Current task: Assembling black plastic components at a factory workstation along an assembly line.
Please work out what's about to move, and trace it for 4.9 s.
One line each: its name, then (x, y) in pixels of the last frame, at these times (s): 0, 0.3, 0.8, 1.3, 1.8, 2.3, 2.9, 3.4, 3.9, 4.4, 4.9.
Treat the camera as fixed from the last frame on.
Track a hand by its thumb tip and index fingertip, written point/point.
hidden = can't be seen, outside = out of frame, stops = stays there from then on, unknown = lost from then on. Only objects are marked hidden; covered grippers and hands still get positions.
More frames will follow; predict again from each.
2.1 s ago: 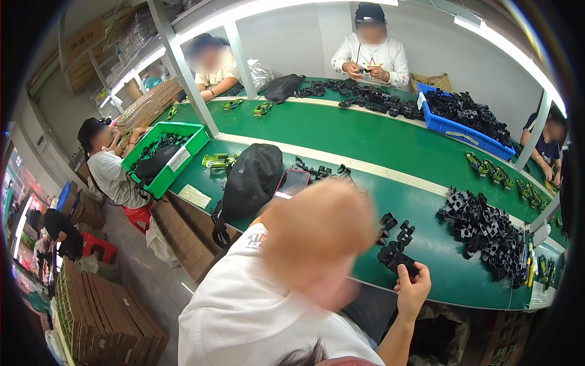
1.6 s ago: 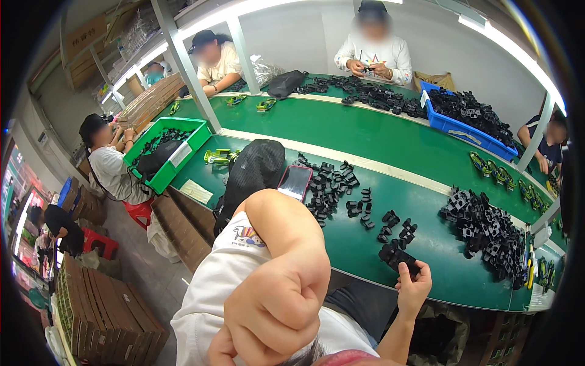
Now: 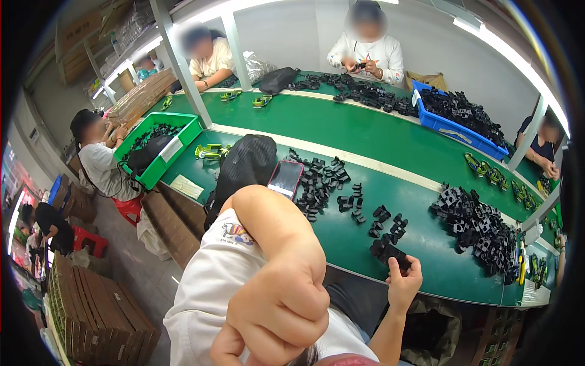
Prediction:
black plastic toy car chassis: (390, 253) (390, 255) (390, 254) (395, 259) (399, 255) (397, 258) (400, 260) (401, 259) (400, 261) (397, 255) (402, 263)
left hand: outside outside (338, 352)/(347, 350) (396, 233)/(401, 226) (392, 263)/(406, 238) (398, 227)/(408, 196) (401, 249)/(416, 226) (388, 272)/(407, 243) (390, 272)/(405, 246) (388, 266)/(406, 239) (389, 276)/(410, 248)
right hand: (392, 259)/(399, 259) (392, 259)/(400, 259) (392, 258)/(400, 258) (399, 259)/(404, 260) (401, 260)/(407, 260) (403, 260)/(407, 260) (403, 262)/(409, 261) (407, 258)/(410, 259) (406, 256)/(410, 259) (409, 253)/(406, 258) (412, 258)/(410, 260)

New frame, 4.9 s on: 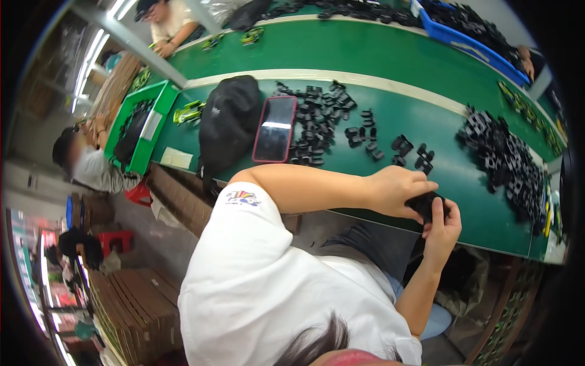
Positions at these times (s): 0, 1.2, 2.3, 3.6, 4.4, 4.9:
left hand: (413, 220)/(434, 186) (414, 219)/(427, 191) (424, 201)/(421, 198) unknown
right hand: (437, 198)/(435, 200) (448, 205)/(443, 213) (444, 202)/(439, 209) (443, 204)/(438, 211) (439, 203)/(436, 209) (438, 205)/(436, 211)

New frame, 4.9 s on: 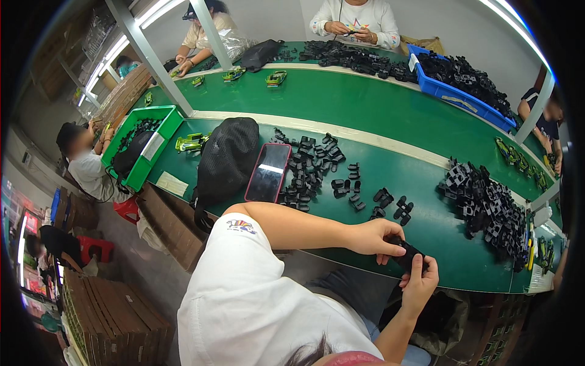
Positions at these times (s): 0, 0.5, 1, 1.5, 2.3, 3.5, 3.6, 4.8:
left hand: (401, 251)/(398, 248) (401, 250)/(399, 246) (402, 250)/(400, 247) (403, 250)/(401, 247) (403, 251)/(399, 247) (405, 251)/(407, 251) (404, 249)/(407, 249) (393, 238)/(392, 242)

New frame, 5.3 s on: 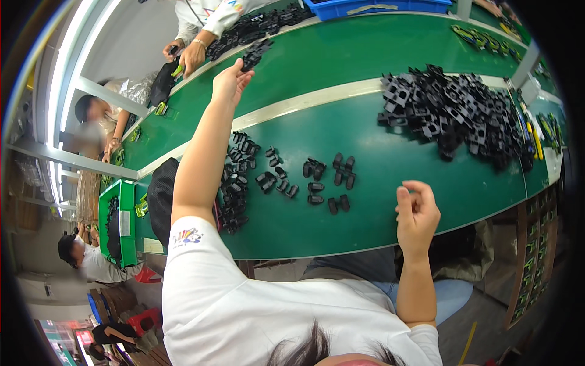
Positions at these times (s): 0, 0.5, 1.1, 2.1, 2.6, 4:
black plastic toy car chassis: (255, 54) (204, 72) hidden hidden hidden hidden
black plastic toy car chassis: hidden hidden hidden (480, 158) (366, 232) (363, 221)
small black plastic seat insert: (345, 179) (345, 179) (345, 179) (345, 179) (345, 179) (379, 229)
left hand: (238, 60)/(241, 67) (196, 75)/(197, 80) (193, 60)/(195, 62) (350, 238)/(356, 239) (352, 223)/(361, 218) (350, 211)/(359, 207)
right hand: (399, 189)/(404, 188) (402, 206)/(404, 211) (385, 197)/(392, 203) (472, 169)/(481, 164) (396, 214)/(391, 193) (384, 236)/(385, 212)

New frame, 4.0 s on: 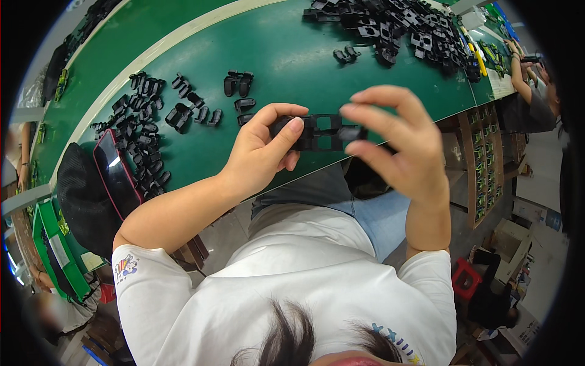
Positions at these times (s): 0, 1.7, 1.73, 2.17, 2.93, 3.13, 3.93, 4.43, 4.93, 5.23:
black plastic toy car chassis: (318, 133) (318, 138) (318, 137) (322, 133) (116, 11) (108, 21) hidden hidden hidden hidden
black plastic toy car chassis: hidden hidden hidden hidden hidden hidden hidden (332, 12) outside (317, 72)
small black plastic seat insert: (352, 134) (328, 139) (328, 138) hidden hidden hidden hidden hidden hidden hidden
small black plastic seat insert: (346, 55) (346, 55) (346, 55) (346, 55) (346, 55) (346, 55) (346, 55) (372, 88) (375, 86) (396, 88)
left hand: (300, 122)/(306, 117) (302, 128)/(308, 118) (301, 128)/(308, 118) (297, 124)/(308, 121) (106, 21)/(108, 24) (101, 29)/(101, 29) outside (339, 31)/(329, 12) outside (294, 49)/(290, 42)
right hand: (355, 142)/(356, 110) (342, 128)/(335, 122) (343, 128)/(335, 121) (349, 124)/(337, 117) (353, 105)/(363, 99) (352, 109)/(362, 105) (343, 71)/(346, 54) (371, 91)/(373, 85) (372, 91)/(376, 86) (400, 94)/(395, 87)

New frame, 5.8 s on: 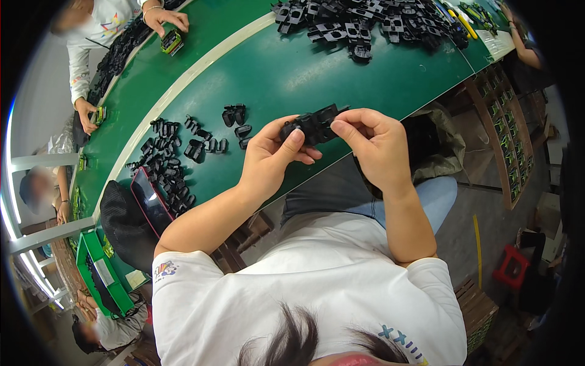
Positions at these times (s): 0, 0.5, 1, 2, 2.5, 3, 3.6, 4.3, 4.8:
black plastic toy car chassis: (315, 125) (315, 133) (319, 137) (319, 142) (320, 143) (321, 145) (325, 145) (327, 143) (328, 149)
left hand: (297, 131)/(303, 117) (296, 131)/(312, 122) (300, 140)/(311, 125) (296, 136)/(305, 136) (294, 140)/(306, 142) (294, 140)/(307, 139) (295, 142)/(302, 145) stops
right hand: (336, 125)/(336, 124) (337, 135)/(343, 126) (332, 132)/(333, 121) (329, 136)/(329, 130) (330, 136)/(327, 132) (330, 137)/(329, 132) (338, 132)/(332, 129) (331, 143)/(334, 126) (407, 78)/(387, 76)

